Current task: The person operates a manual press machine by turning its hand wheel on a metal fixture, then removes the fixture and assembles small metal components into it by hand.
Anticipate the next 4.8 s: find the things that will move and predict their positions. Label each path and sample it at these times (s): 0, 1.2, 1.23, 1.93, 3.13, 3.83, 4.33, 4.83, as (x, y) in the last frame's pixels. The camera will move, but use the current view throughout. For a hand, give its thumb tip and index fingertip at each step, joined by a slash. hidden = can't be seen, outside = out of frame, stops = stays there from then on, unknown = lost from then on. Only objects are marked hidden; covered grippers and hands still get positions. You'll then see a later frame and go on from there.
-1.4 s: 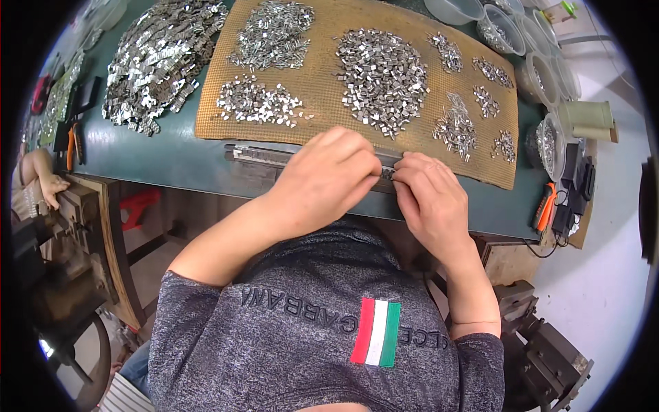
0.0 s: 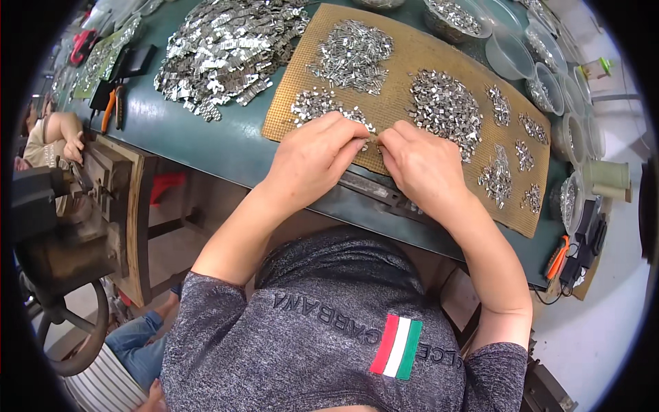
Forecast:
left hand: (359, 141)/(364, 132) (415, 208)/(421, 200) (415, 210)/(422, 202) (423, 214)/(430, 202) (443, 189)/(440, 180) (409, 179)/(412, 170) (424, 189)/(426, 182) (451, 223)/(457, 216)
right hand: (386, 151)/(390, 146) (434, 217)/(440, 209) (435, 216)/(440, 209) (456, 188)/(449, 169) (470, 200)/(473, 197) (462, 223)/(466, 220) (455, 185)/(462, 183) (471, 201)/(478, 198)

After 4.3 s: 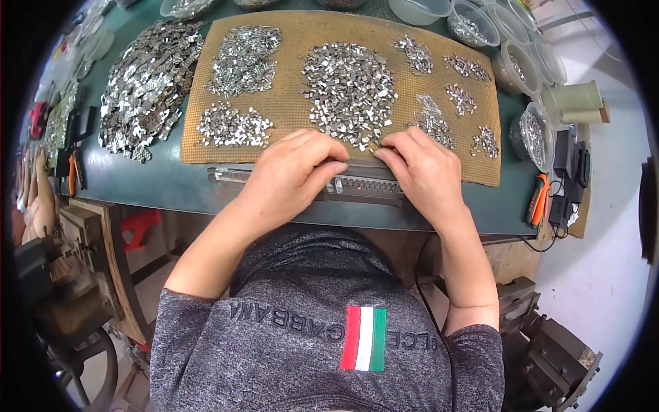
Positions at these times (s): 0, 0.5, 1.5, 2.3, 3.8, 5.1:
left hand: (341, 166)/(339, 158) (387, 193)/(391, 184) (361, 147)/(361, 139) (383, 126)/(384, 119) (362, 181)/(365, 172) (361, 148)/(358, 141)
right hand: (383, 151)/(390, 147) (405, 163)/(411, 158) (389, 126)/(397, 124) (397, 167)/(401, 163) (388, 186)/(391, 179) (376, 183)/(377, 175)

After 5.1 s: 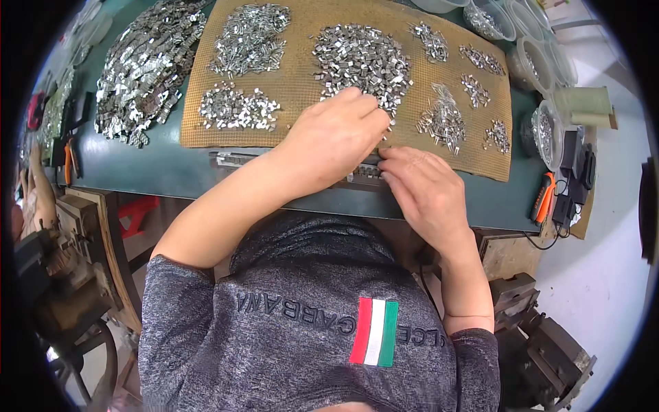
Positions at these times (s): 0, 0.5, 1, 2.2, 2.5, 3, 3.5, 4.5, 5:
left hand: (374, 135)/(372, 127) (335, 139)/(337, 126) (334, 144)/(333, 131) (344, 166)/(350, 156) (355, 179)/(360, 166) (356, 180)/(361, 164) (357, 147)/(362, 134) (345, 127)/(339, 117) (344, 140)/(346, 130)
right hand: (388, 172)/(390, 164) (390, 140)/(399, 140) (385, 171)/(388, 162) (379, 180)/(380, 168) (379, 182)/(381, 173) (387, 181)/(389, 172) (387, 140)/(388, 132) (374, 177)/(371, 161) (389, 180)/(388, 167)

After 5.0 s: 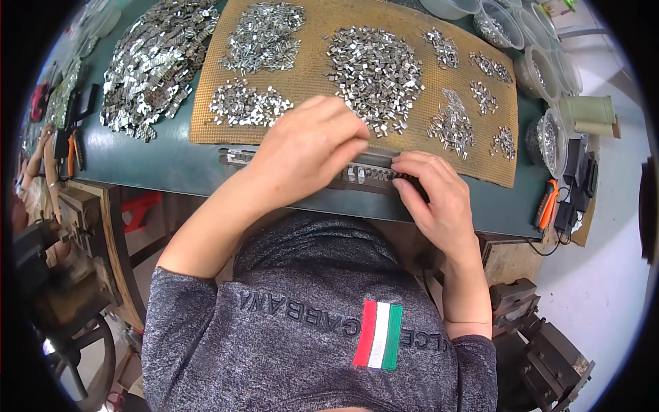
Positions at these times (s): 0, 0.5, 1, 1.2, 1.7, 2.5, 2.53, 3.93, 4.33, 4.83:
long metal assembly fixture: (345, 173) (345, 173) (368, 176) (371, 177) (375, 177) (334, 172) (333, 171) (381, 183) (376, 193) (382, 190)
left hand: (356, 141)/(358, 131) (356, 168)/(359, 160) (358, 167)/(358, 158) (362, 166)/(363, 157) (360, 171)/(360, 157) (245, 166)/(231, 143) (246, 166)/(232, 144) (339, 190)/(343, 158) (342, 201)/(346, 175) (345, 201)/(347, 166)
right hand: (398, 182)/(398, 170) (384, 179)/(382, 167) (429, 179)/(431, 171) (428, 180)/(430, 172) (418, 182)/(425, 171) (438, 181)/(438, 174) (440, 181)/(440, 173) (427, 209)/(436, 188) (415, 229)/(420, 185) (481, 141)/(482, 130)

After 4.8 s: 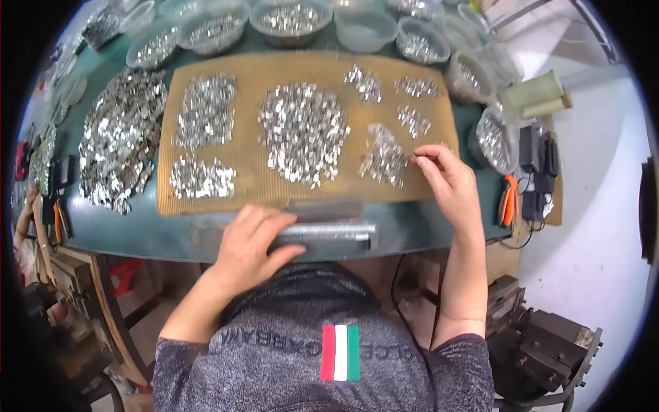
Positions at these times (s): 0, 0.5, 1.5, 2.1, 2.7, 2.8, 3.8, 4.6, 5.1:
left hand: (298, 248)/(292, 217) (295, 243)/(289, 217) (233, 141)/(227, 138) (212, 143)/(211, 140) (236, 184)/(235, 163) (238, 185)/(238, 165) (308, 233)/(308, 228) (298, 240)/(304, 224) (279, 230)/(281, 220)
right hand: (417, 164)/(417, 153) (368, 109)/(372, 104) (378, 121)/(380, 118) (373, 227)/(372, 220) (373, 239)/(366, 230) (374, 238)/(366, 229) (410, 188)/(411, 185) (366, 232)/(366, 227) (393, 204)/(391, 196)

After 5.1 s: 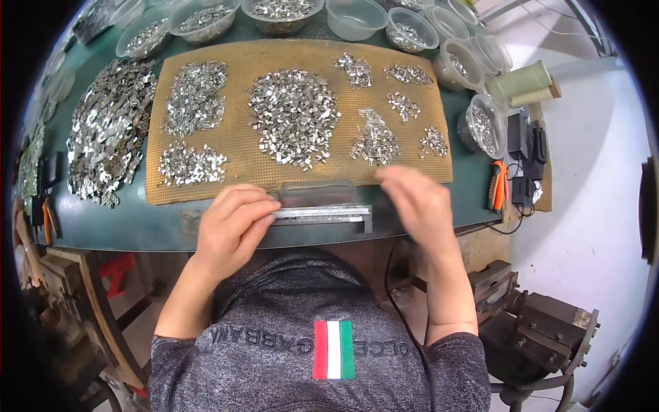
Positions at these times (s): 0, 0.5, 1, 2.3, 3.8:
left hand: (271, 216)/(274, 205) (218, 163)/(216, 152) (213, 123)/(210, 119) (237, 184)/(243, 164) (305, 223)/(309, 212)
right hand: (386, 187)/(384, 178) (410, 156)/(414, 154) (388, 183)/(389, 176) (357, 219)/(352, 210) (385, 176)/(388, 172)

